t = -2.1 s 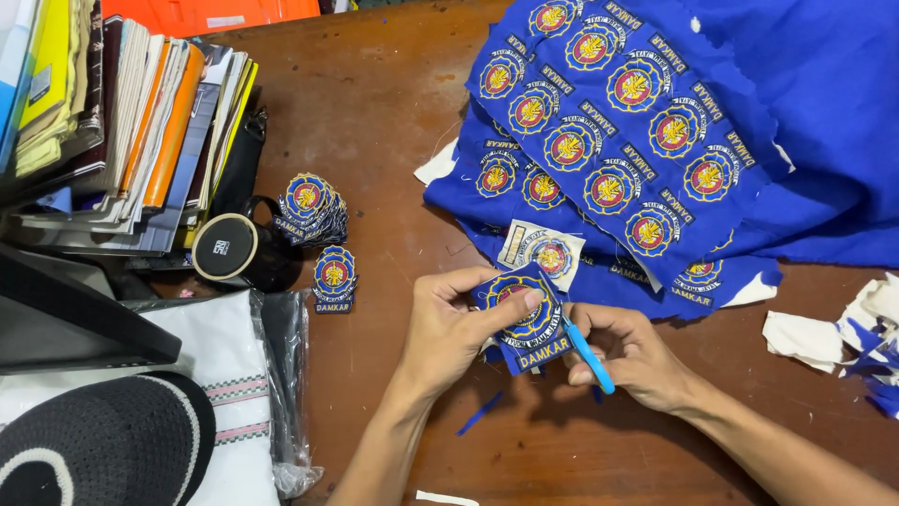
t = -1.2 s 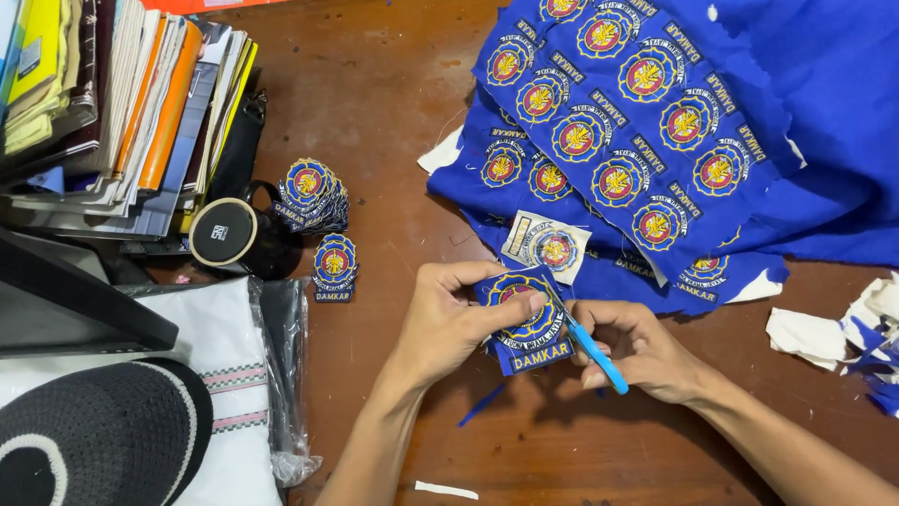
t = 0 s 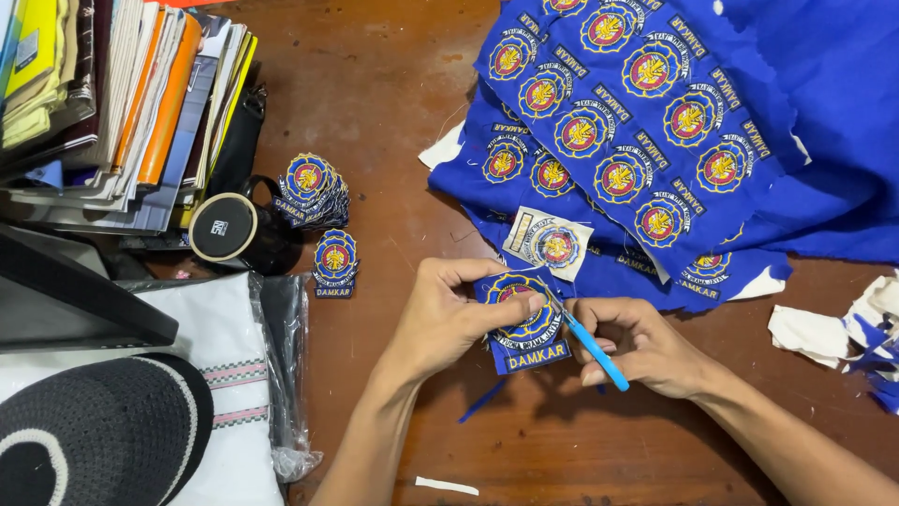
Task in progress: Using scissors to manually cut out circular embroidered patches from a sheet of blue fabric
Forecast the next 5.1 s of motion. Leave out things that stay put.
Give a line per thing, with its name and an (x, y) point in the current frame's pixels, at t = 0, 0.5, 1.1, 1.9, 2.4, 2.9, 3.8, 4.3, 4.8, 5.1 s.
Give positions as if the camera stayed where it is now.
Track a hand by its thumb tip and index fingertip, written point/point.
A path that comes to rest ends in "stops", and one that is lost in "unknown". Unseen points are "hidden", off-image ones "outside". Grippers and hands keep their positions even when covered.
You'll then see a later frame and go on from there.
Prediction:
blue embroidered DAMKAR patch: (521, 318) (524, 320) (528, 315) (532, 317) (538, 315) (540, 318) (546, 314) (550, 311) stops
left hand: (540, 299)/(532, 285) (543, 301)/(534, 289) (551, 300)/(541, 286) (549, 292)/(543, 280) (553, 287)/(546, 277) (556, 294)/(550, 282) (566, 288)/(556, 275) stops
right hand: (571, 381)/(587, 357) (572, 381)/(581, 359) (573, 374)/(583, 353) (571, 376)/(580, 353) (571, 369)/(581, 349) (576, 380)/(585, 352) (573, 366)/(587, 342) (573, 361)/(586, 341) stops

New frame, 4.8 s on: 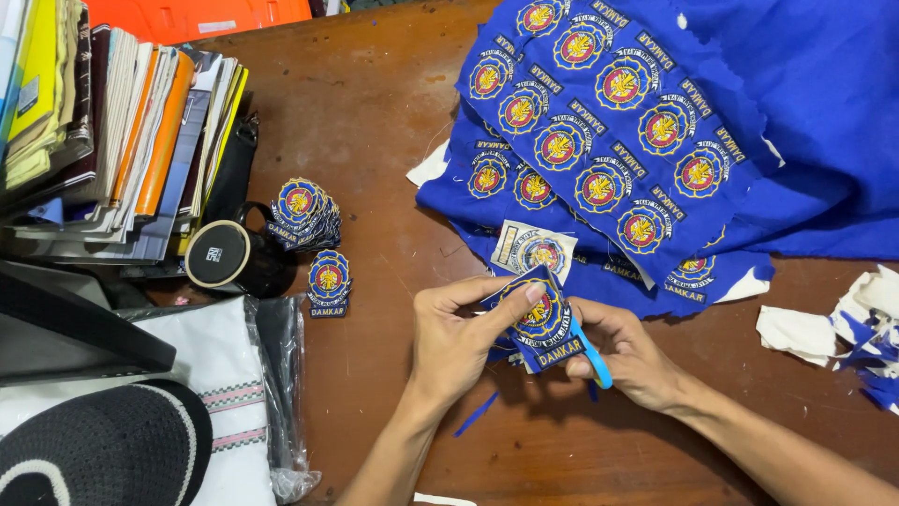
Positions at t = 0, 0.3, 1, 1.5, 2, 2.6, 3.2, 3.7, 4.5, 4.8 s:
left hand: (543, 292)/(534, 282) (545, 293)/(536, 281) (550, 300)/(541, 287) (545, 300)/(536, 287) (546, 295)/(536, 283) (557, 302)/(547, 289) (557, 297)/(545, 287) (560, 294)/(548, 282) (548, 297)/(552, 289) (541, 299)/(538, 291)
right hand: (558, 365)/(573, 348) (556, 364)/(572, 349) (560, 375)/(565, 347) (556, 372)/(567, 348) (556, 365)/(569, 346) (567, 376)/(539, 336) (550, 362)/(563, 343) (553, 363)/(574, 345) (562, 369)/(578, 352) (562, 373)/(581, 352)

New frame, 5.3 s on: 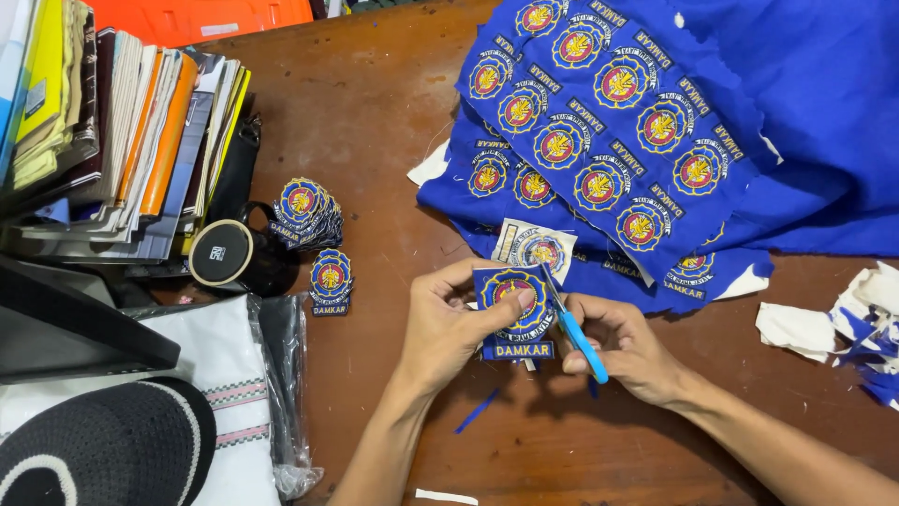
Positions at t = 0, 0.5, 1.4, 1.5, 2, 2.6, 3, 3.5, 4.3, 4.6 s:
blue embroidered DAMKAR patch: (514, 311) (503, 300) (495, 271) (497, 274) (498, 282) stops
scissors with light blue handles: (567, 319) (565, 324) (581, 345) (578, 346) (568, 353) (569, 352) (567, 350) (568, 350) (570, 367) (566, 355)
left hand: (532, 297)/(519, 274) (535, 286)/(526, 272) (507, 283)/(500, 273) (508, 283)/(500, 278) (510, 291)/(502, 299) (507, 293)/(505, 296) (505, 292)/(504, 292) (504, 292)/(506, 290) (501, 294)/(503, 290) (502, 290)/(502, 284)
right hand: (551, 366)/(567, 349) (557, 371)/(570, 353) (602, 404)/(636, 364) (600, 403)/(631, 369) (592, 408)/(619, 379) (593, 407)/(621, 380) (588, 405)/(627, 369) (588, 405)/(625, 371) (587, 424)/(626, 375) (583, 411)/(626, 368)

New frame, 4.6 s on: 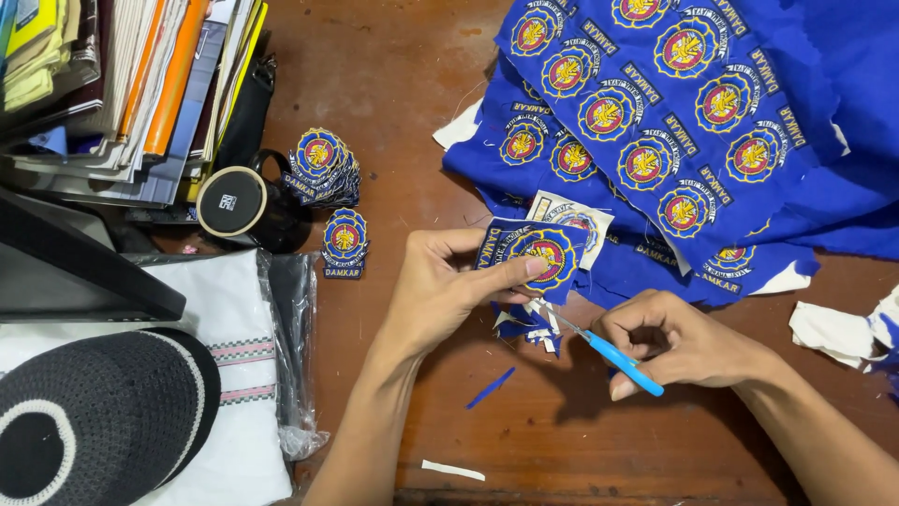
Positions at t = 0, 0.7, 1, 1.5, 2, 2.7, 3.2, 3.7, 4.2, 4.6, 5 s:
scissors with light blue handles: (593, 339) (590, 306) (590, 309) (604, 300) (596, 309) (597, 307) stops
left hand: (543, 265)/(539, 259) (549, 250)/(514, 206) (557, 249)/(538, 225) (547, 249)/(528, 230) (552, 254)/(532, 234) (554, 257)/(535, 240) (555, 258)/(538, 239) (555, 260)/(538, 238) stops
right hand: (607, 398)/(656, 358) (574, 349)/(596, 343) (578, 353)/(603, 347) (582, 343)/(605, 339) (588, 362)/(616, 353) (588, 355)/(620, 350) (585, 354)/(620, 351) (587, 357)/(622, 354) (588, 357)/(623, 354) (584, 356)/(619, 353) (586, 348)/(622, 350)

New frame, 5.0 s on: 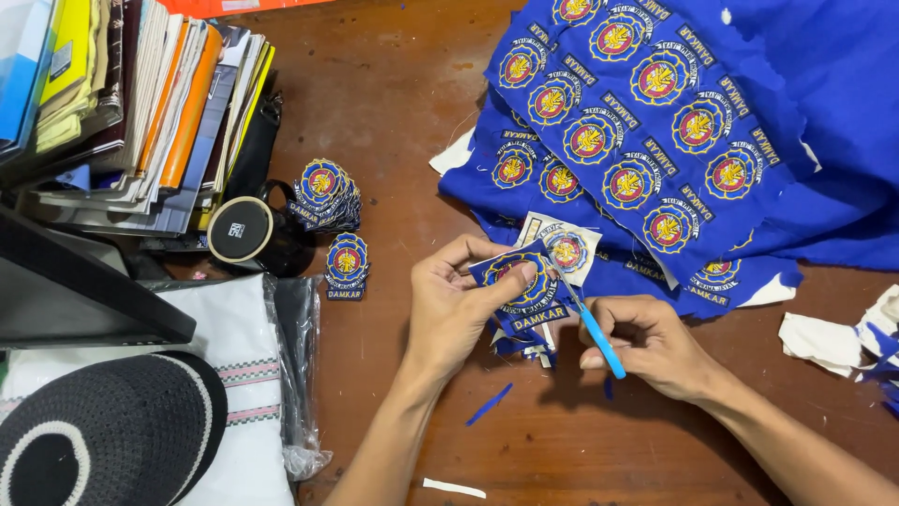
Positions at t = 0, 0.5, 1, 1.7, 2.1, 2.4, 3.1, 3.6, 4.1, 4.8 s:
left hand: (536, 273)/(519, 252) (538, 269)/(523, 250) (549, 287)/(530, 249) (547, 292)/(530, 258) (546, 292)/(532, 263) (548, 293)/(534, 265) (549, 292)/(535, 265) (543, 288)/(527, 259) (550, 292)/(534, 263) (559, 295)/(539, 265)
right hand: (576, 360)/(610, 361) (590, 372)/(609, 369) (592, 373)/(610, 366) (592, 382)/(598, 368) (594, 382)/(595, 367) (594, 381)/(594, 366) (591, 382)/(595, 370) stops

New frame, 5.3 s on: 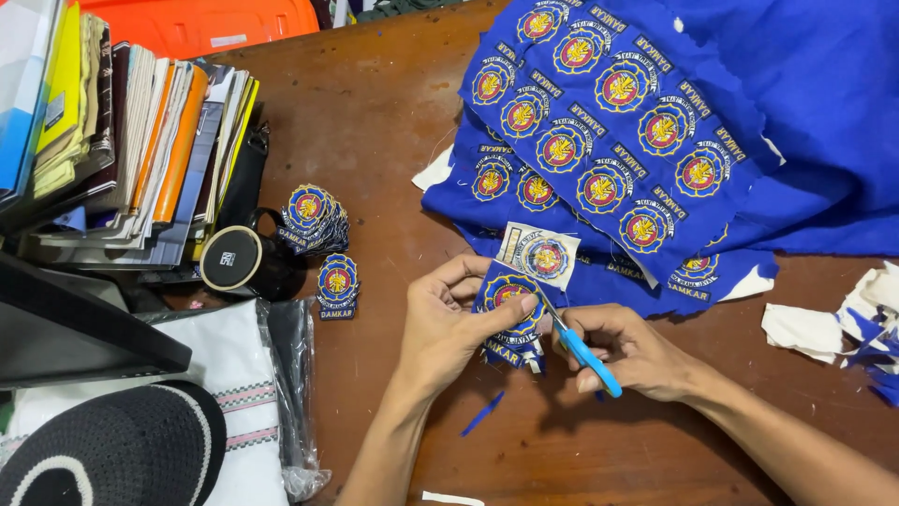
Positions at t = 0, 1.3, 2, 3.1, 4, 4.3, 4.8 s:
right hand: (569, 388)/(572, 371) (560, 374)/(576, 366) (560, 367)/(578, 359) (569, 376)/(582, 365) (553, 364)/(576, 359) (559, 374)/(577, 361) (555, 373)/(576, 365)

